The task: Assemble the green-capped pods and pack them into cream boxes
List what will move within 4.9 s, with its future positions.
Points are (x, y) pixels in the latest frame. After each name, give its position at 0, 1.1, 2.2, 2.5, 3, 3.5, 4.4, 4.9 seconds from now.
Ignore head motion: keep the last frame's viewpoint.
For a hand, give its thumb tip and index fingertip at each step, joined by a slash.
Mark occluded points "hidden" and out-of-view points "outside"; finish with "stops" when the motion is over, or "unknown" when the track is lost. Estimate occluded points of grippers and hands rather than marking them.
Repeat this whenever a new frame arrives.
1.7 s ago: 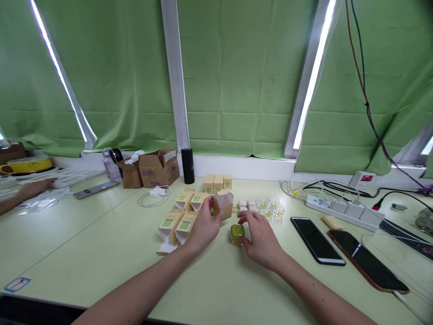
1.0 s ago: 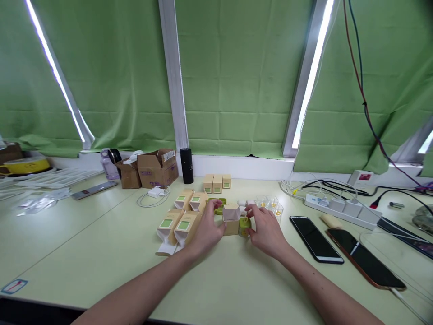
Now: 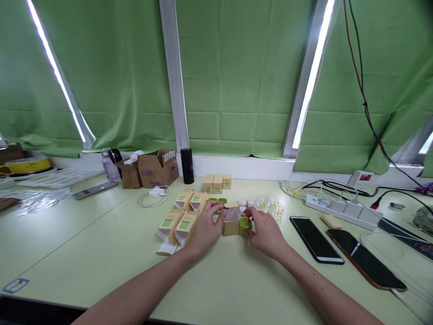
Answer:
cream cardboard box: (231, 224) (235, 233) (237, 238) stops
green-capped clear pod: (245, 226) (245, 206) (239, 223) (237, 226) (236, 228) stops
left hand: (226, 211)/(227, 210) (223, 224)/(231, 205) (223, 228)/(234, 207) (222, 229)/(234, 206) (223, 229)/(233, 206) (222, 229)/(234, 206) (223, 220)/(231, 206) (229, 221)/(231, 205)
right hand: (250, 232)/(246, 218) (251, 213)/(253, 200) (245, 230)/(241, 221) (243, 234)/(240, 225) (241, 223)/(238, 226) (239, 225)/(236, 231) (246, 214)/(246, 213) (247, 220)/(247, 213)

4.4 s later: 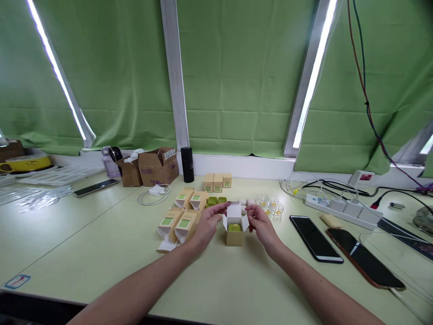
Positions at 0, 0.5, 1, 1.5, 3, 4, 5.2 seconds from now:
left hand: (223, 218)/(231, 205) (229, 219)/(231, 204) (234, 220)/(231, 206) (232, 222)/(230, 205) (229, 223)/(231, 217) (221, 223)/(229, 219) (227, 233)/(229, 235)
right hand: (246, 213)/(246, 212) (247, 219)/(247, 212) (244, 219)/(246, 212) (239, 219)/(244, 214) (237, 222)/(241, 213) (245, 228)/(244, 225) (246, 234)/(243, 233)

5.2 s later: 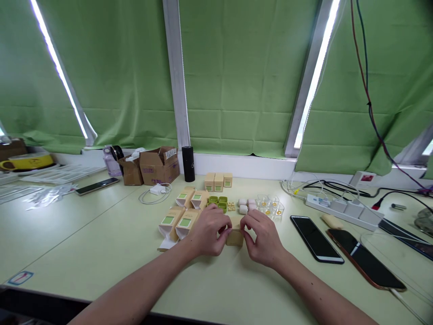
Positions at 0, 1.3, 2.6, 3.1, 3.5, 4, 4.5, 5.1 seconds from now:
cream cardboard box: (235, 234) (236, 229) (243, 229) (245, 229) (237, 181) (231, 183) stops
left hand: (228, 232)/(230, 234) (219, 219)/(226, 220) (240, 234)/(243, 214) (238, 231)/(247, 216) (231, 185)/(239, 173) (229, 189)/(235, 181) (241, 201)/(241, 191) (240, 194)/(236, 188)
right hand: (246, 233)/(244, 233) (252, 226)/(248, 216) (254, 231)/(250, 229) stops

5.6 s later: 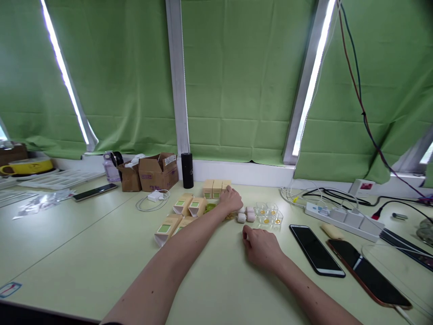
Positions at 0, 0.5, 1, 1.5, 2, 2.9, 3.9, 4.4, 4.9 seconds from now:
green square cap: (220, 216) (220, 216) (220, 216) (220, 216) (222, 222) (238, 223) stops
left hand: (241, 200)/(235, 194) (230, 178)/(229, 174) unknown
right hand: (250, 241)/(247, 241) (250, 241)/(247, 241) (248, 241)/(247, 242) (246, 241)/(246, 241) (242, 241)/(242, 232) (243, 232)/(243, 214) (243, 230)/(242, 220) (238, 233)/(239, 217) (238, 229)/(241, 215)

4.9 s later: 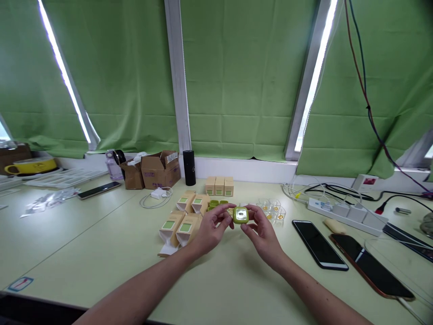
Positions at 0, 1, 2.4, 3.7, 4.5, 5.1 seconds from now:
green square cap: (240, 216) (239, 220) (224, 202) (232, 207) (236, 211) (240, 216)
left hand: (234, 217)/(236, 207) (236, 228)/(243, 212) (223, 207)/(223, 194) (231, 213)/(232, 198) (236, 220)/(235, 203) (241, 226)/(239, 208)
right hand: (243, 224)/(245, 210) (245, 219)/(240, 215) (232, 213)/(230, 215) (248, 211)/(247, 211) (249, 214)/(248, 211) (251, 220)/(244, 216)

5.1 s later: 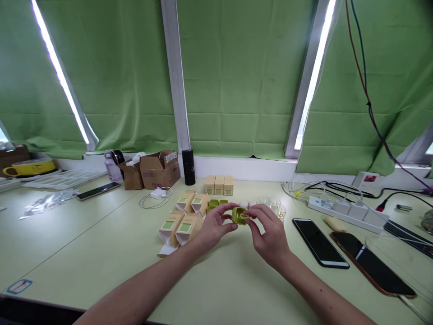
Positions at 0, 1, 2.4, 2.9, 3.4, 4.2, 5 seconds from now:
small gold pin: (244, 215) (243, 218) hidden (235, 213) stops
left hand: (240, 226)/(239, 208) (242, 232)/(241, 211) (237, 224)/(237, 206) (235, 217)/(235, 208) (236, 215)/(235, 219) stops

